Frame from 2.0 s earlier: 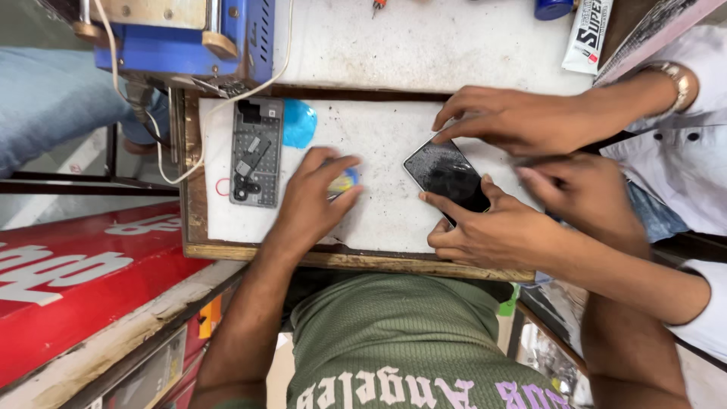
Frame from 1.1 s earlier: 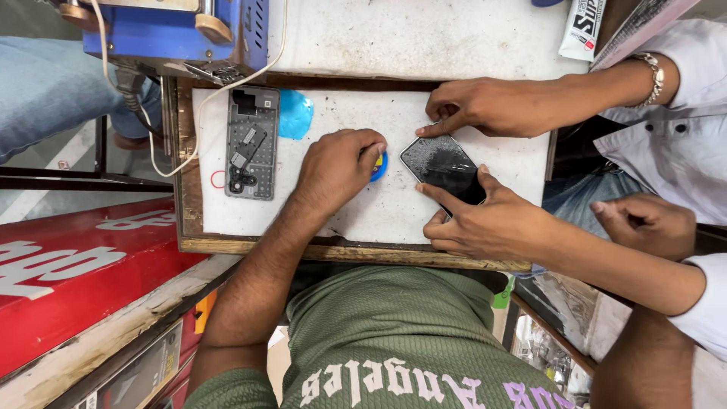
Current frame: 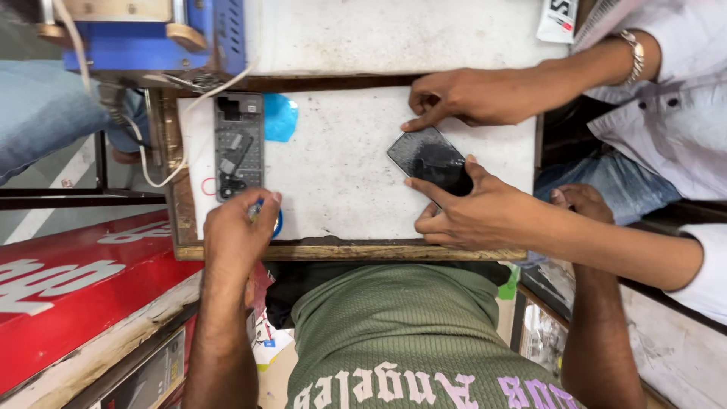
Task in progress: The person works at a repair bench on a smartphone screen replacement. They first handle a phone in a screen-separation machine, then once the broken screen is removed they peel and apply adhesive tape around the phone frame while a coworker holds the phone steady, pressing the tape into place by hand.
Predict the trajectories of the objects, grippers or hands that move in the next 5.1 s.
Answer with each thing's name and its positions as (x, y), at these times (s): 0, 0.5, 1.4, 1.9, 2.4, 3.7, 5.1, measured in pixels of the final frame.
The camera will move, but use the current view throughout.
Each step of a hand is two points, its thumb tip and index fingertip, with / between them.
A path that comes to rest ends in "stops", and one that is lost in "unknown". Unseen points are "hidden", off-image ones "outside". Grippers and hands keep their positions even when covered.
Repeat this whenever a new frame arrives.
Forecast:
blue wire spool with yellow label: (269, 220) (282, 263) (330, 198) (363, 153) (345, 130) (337, 147) (290, 154)
left hand: (284, 196)/(279, 196) (291, 240)/(290, 243) (408, 186)/(410, 173) (370, 149)/(377, 125) (363, 142)/(357, 118) (339, 135)/(347, 121) (312, 171)/(317, 143)
right hand: (480, 174)/(449, 189) (547, 167)/(533, 161) (550, 124)/(551, 98) (533, 110)/(513, 131) (456, 109)/(458, 101) (498, 144)/(498, 145) (469, 173)/(421, 178)

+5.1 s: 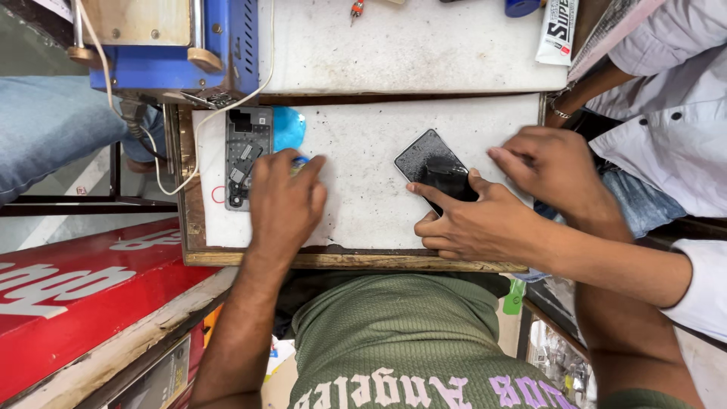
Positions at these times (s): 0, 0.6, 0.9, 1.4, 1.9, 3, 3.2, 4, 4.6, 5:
blue wire spool with yellow label: (298, 166) (290, 182) (353, 156) (319, 173) (297, 180) (308, 203) (303, 205) (282, 174) (295, 152) (287, 177)
left hand: (319, 182)/(324, 155) (315, 196)/(316, 173) (365, 178)/(368, 154) (341, 188)/(342, 167) (317, 192)/(318, 171) (329, 211)/(329, 191) (323, 212)/(324, 192) (307, 172)/(304, 157) (319, 154)/(315, 143) (307, 181)/(304, 173)
right hand: (472, 187)/(426, 190) (472, 170)/(422, 180) (479, 182)/(427, 191) (476, 175)/(427, 190) (471, 166)/(427, 188) (485, 192)/(458, 205) (471, 186)/(443, 202) (476, 182)/(445, 198) (488, 194)/(455, 206) (488, 196)/(455, 209)

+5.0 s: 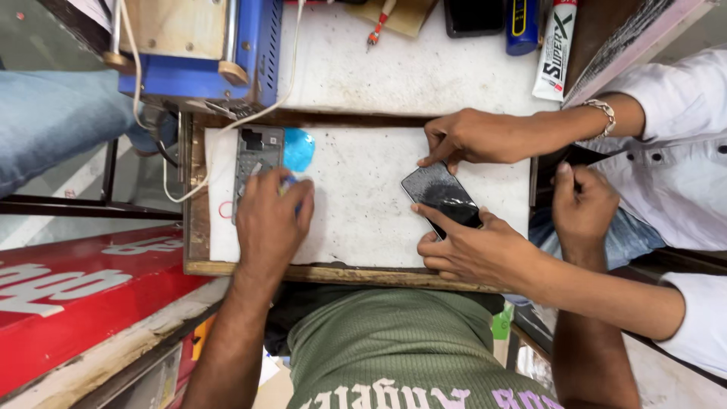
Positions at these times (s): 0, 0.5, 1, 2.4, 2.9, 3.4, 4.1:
blue wire spool with yellow label: (291, 189) (269, 321) (334, 230) (459, 215) (482, 249) (394, 228) (362, 221)
left hand: (310, 194)/(308, 185) (282, 308)/(285, 296) (350, 254)/(352, 240) (364, 202)/(370, 186) (479, 270)/(470, 238) (383, 231)/(389, 210) (356, 224)/(368, 204)
right hand: (481, 217)/(450, 229) (470, 202)/(449, 214) (475, 198)/(447, 210) (547, 166)/(535, 187) (539, 164)/(520, 179) (587, 179)/(572, 212) (691, 203)/(670, 225)

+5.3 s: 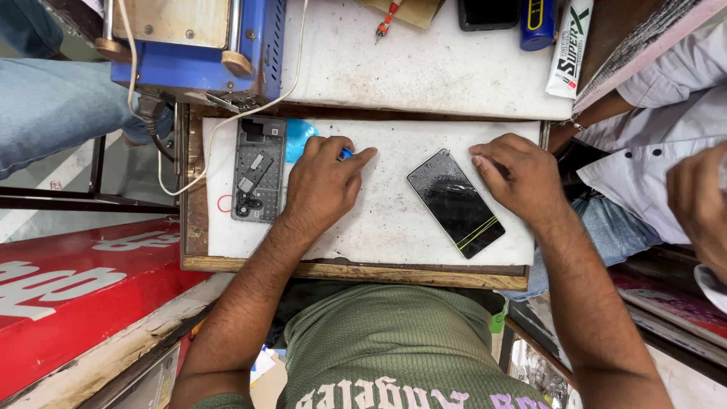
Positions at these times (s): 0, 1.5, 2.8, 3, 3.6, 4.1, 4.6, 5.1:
blue wire spool with yellow label: (343, 156) (364, 185) (345, 195) (261, 225) (351, 197) (318, 194) (359, 182) (309, 210)
left hand: (356, 174)/(372, 152) (375, 188)/(381, 170) (342, 190)/(351, 179) (265, 213)/(276, 200) (362, 187)/(362, 171) (334, 198)/(329, 182) (368, 192)/(368, 175) (331, 210)/(321, 193)
right hand: (473, 160)/(474, 150) (478, 188)/(431, 205) (475, 186)/(427, 204) (467, 187)/(428, 208) (482, 191)/(441, 203) (480, 193)/(444, 206) (486, 206)/(444, 211) (481, 198)/(442, 208)

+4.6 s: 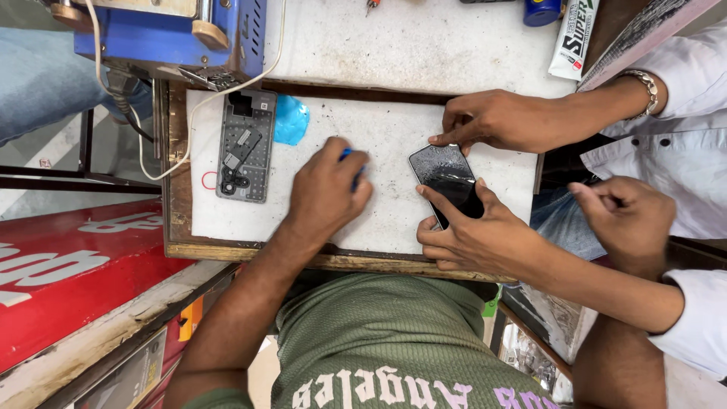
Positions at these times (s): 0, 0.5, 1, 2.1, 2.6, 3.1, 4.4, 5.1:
blue wire spool with yellow label: (351, 166) (299, 195) (334, 185) (275, 236) (278, 268) (281, 298) hidden (418, 189)
left hand: (360, 176)/(361, 159) (322, 195)/(311, 178) (345, 206)/(352, 172) (288, 252)/(300, 219) (298, 302)/(313, 272) (294, 300)/(295, 288) (402, 208)/(409, 172) (420, 194)/(424, 153)
right hand: (482, 193)/(439, 197) (477, 184)/(437, 194) (468, 184)/(437, 201) (472, 193)/(444, 200) (490, 195)/(469, 205) (516, 185)/(479, 195) (469, 234)/(469, 219) (413, 261)/(407, 259)

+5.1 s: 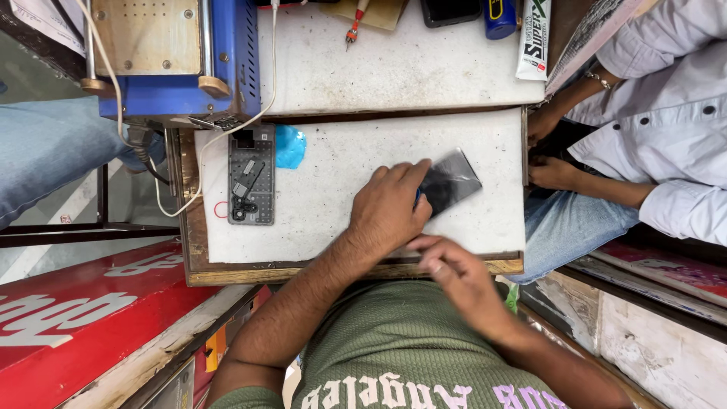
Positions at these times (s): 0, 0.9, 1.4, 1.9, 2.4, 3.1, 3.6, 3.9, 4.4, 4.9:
blue wire spool with yellow label: (418, 198) (370, 219) (369, 194) (346, 166) (338, 171) (348, 142) (341, 150) (333, 146) (333, 139) (341, 147)
black smartphone with cracked screen: (437, 191) (416, 195) (410, 196) stops
left hand: (421, 202)/(419, 163) (392, 242)/(391, 192) (375, 193)/(381, 168) (356, 171)/(359, 151) (345, 175)/(351, 155) (368, 164)/(372, 151) (350, 169)/(374, 152) (341, 166)/(359, 146) (347, 160)/(354, 137) (352, 164)/(359, 146)
right hand: (422, 267)/(416, 266) (500, 192)/(476, 193) (506, 193)/(534, 219) (573, 162)/(586, 202) (608, 184)/(599, 199) (484, 165)/(504, 172) (478, 178)/(497, 186) (483, 186)/(499, 197) (498, 191)/(510, 199) (500, 204)/(513, 215)

